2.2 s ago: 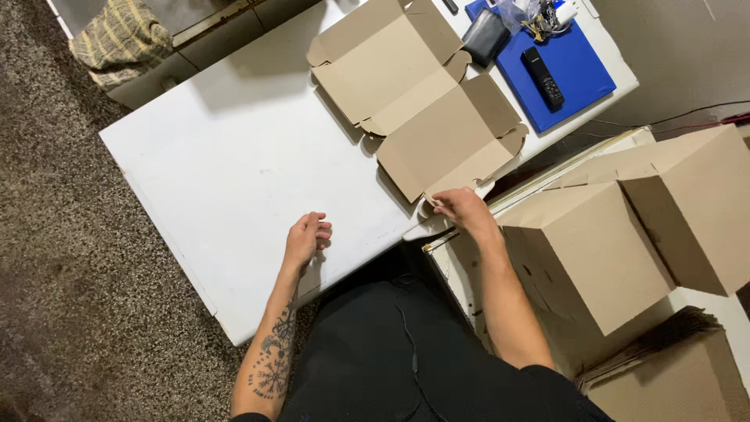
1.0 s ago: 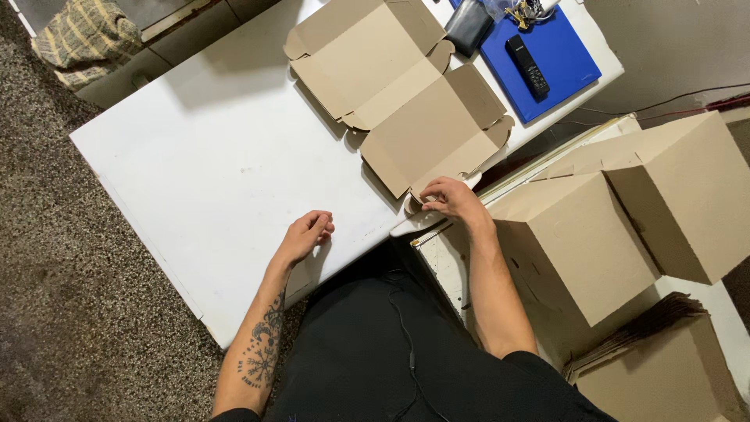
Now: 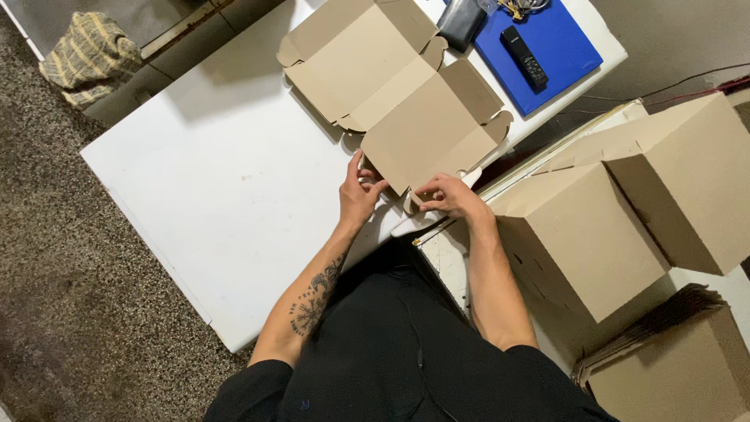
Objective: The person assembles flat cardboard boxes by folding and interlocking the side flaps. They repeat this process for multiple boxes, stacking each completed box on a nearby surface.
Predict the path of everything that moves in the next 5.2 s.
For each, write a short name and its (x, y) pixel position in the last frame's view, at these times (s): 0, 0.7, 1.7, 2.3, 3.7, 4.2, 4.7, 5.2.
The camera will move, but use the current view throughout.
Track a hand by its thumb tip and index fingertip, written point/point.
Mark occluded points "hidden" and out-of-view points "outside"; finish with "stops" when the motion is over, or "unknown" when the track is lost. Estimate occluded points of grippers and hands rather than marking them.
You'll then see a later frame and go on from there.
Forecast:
brown cardboard folding box: (394, 91) (394, 93) (393, 93) (393, 95) (230, 175) (194, 207) (210, 203) (208, 212)
left hand: (384, 183)/(358, 152) (400, 181)/(368, 139) (401, 179)/(369, 141) (401, 179)/(367, 141) (176, 249)/(214, 200) (252, 263)/(252, 285) (279, 226)/(279, 222) (269, 228)/(273, 222)
right hand: (420, 212)/(417, 194) (407, 194)/(400, 182) (404, 185)/(402, 179) (409, 181)/(404, 175) (317, 211)/(307, 215) (295, 226)/(286, 228) (340, 215)/(309, 201) (318, 206)/(316, 204)

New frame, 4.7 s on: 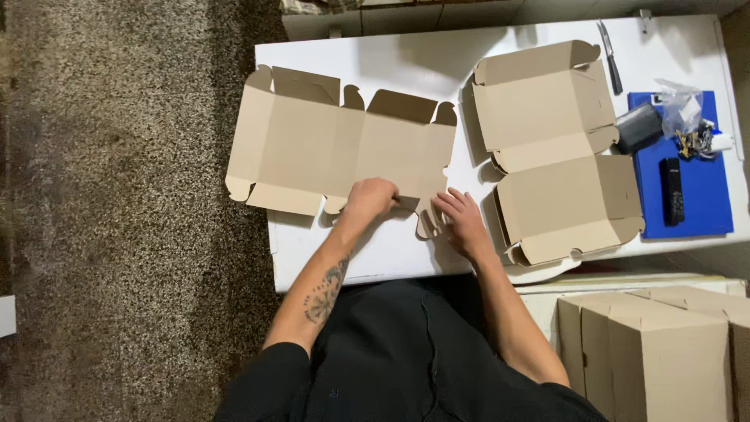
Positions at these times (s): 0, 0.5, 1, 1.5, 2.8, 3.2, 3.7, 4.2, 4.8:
brown cardboard folding box: (346, 150) (342, 156) (341, 164) (340, 165) (344, 167) (338, 168) stops
left hand: (394, 204)/(395, 200) (394, 201)/(396, 198) (397, 205)/(401, 201) (395, 207)/(403, 200) (392, 210)/(379, 218) (423, 165)/(403, 178) stops
right hand: (449, 226)/(434, 199) (440, 207)/(440, 205) (431, 201)/(431, 199) (427, 204)/(424, 204) (448, 206)/(446, 176) (447, 202)/(444, 189) (445, 201)/(444, 190) (435, 190)/(431, 185) (436, 188)/(433, 182)

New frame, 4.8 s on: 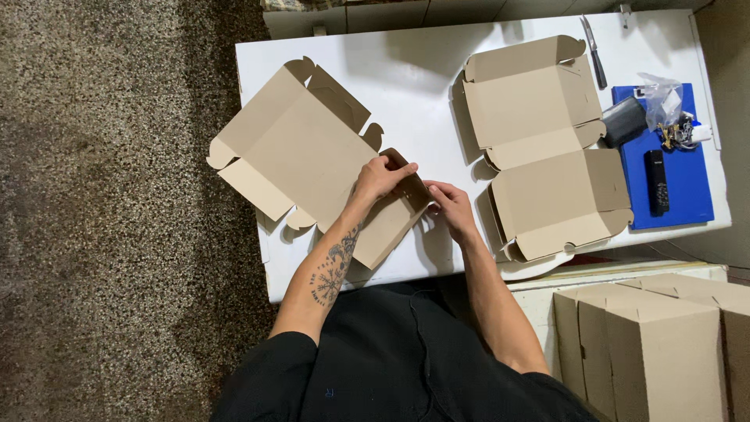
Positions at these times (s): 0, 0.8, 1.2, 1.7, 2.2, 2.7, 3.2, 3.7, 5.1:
brown cardboard folding box: (327, 165) (327, 167) (326, 167) (338, 157) (352, 160) (357, 157) (356, 157) (349, 154) (354, 158)
left hand: (420, 166)/(396, 172) (421, 172)/(395, 174) (412, 164)/(397, 172) (278, 215)/(291, 196) (314, 216)/(316, 213) (336, 227)/(341, 219) (341, 223)/(343, 217) (340, 224)/(345, 214) (320, 238)/(316, 240)
right hand: (430, 187)/(426, 181) (433, 192)/(427, 186) (434, 193)/(431, 182) (454, 153)/(455, 143) (376, 232)/(371, 208) (380, 210)/(377, 207) (370, 211)/(369, 206) (367, 212)/(358, 205) (351, 226)/(350, 225)

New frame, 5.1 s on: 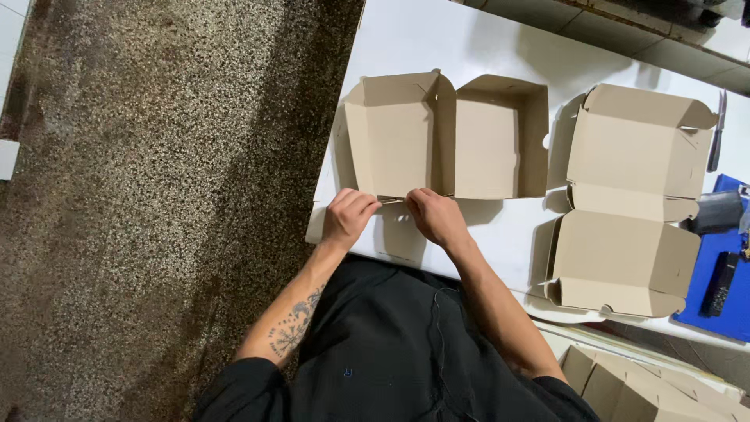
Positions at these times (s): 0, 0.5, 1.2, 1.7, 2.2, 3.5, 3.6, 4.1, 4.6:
brown cardboard folding box: (445, 141) (450, 139) (440, 126) (433, 129) (435, 126) (434, 132) stops
left hand: (380, 204)/(376, 204) (388, 205)/(383, 201) (410, 218)/(407, 222) (425, 221)/(428, 210) (441, 197)/(444, 192) (446, 204)/(451, 198) (454, 199)/(463, 192) (400, 198)/(405, 194) (413, 191)/(410, 190)
right hand: (412, 205)/(410, 203) (414, 208)/(415, 205) (471, 205)/(467, 186) (468, 237)/(461, 232) (481, 217)/(483, 214) (480, 220)/(490, 207) (476, 219)/(481, 211) (478, 211)/(484, 210) (444, 202)/(442, 198)

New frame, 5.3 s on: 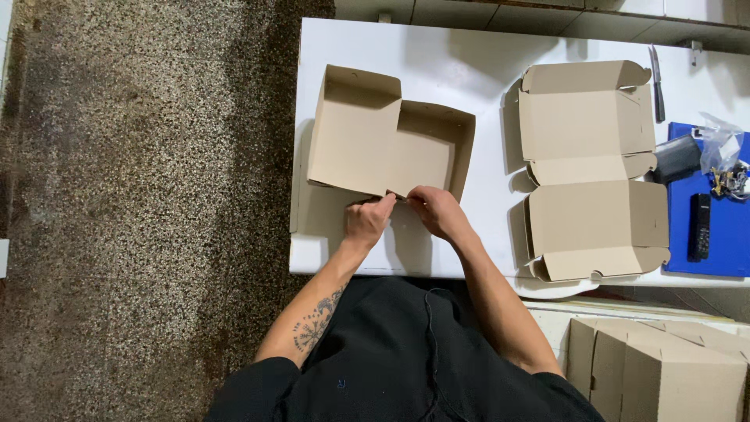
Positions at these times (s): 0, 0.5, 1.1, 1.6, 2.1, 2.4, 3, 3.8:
brown cardboard folding box: (393, 138) (391, 141) (405, 164) (406, 210) (407, 205) (417, 205) (529, 218) hidden
left hand: (392, 200)/(394, 202) (344, 176)/(351, 194) (355, 155)/(344, 115) (337, 193)/(360, 168) (336, 202)/(364, 190) (373, 232)/(355, 188) (407, 223)/(399, 180) (717, 399)/(718, 377)
right hand: (412, 203)/(409, 200) (454, 200)/(460, 191) (459, 177)/(486, 156) (469, 231)/(462, 190) (468, 242)/(465, 207) (439, 243)/(473, 209) (479, 265)/(513, 228) outside

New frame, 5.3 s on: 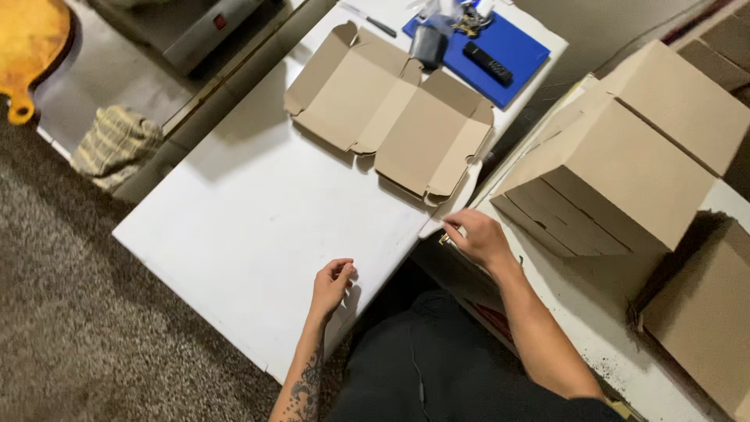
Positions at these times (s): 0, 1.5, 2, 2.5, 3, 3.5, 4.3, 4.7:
brown cardboard folding box: (389, 115) (291, 134) (262, 281) (262, 266) (268, 258) (266, 258) (263, 260) (275, 255)
left hand: (351, 264)/(353, 262) (333, 261)/(333, 258) (303, 298)/(287, 289) (338, 294)/(337, 290) (363, 272)/(344, 250) (332, 252)/(330, 249) (327, 276)/(335, 241) (354, 309)/(348, 289)
right hand: (443, 226)/(443, 222) (381, 185)/(374, 185) (334, 276)/(342, 278) (343, 254)/(343, 255) (377, 232)/(361, 223) (362, 223)/(357, 221) (351, 226)/(348, 218) (343, 220)/(346, 180)

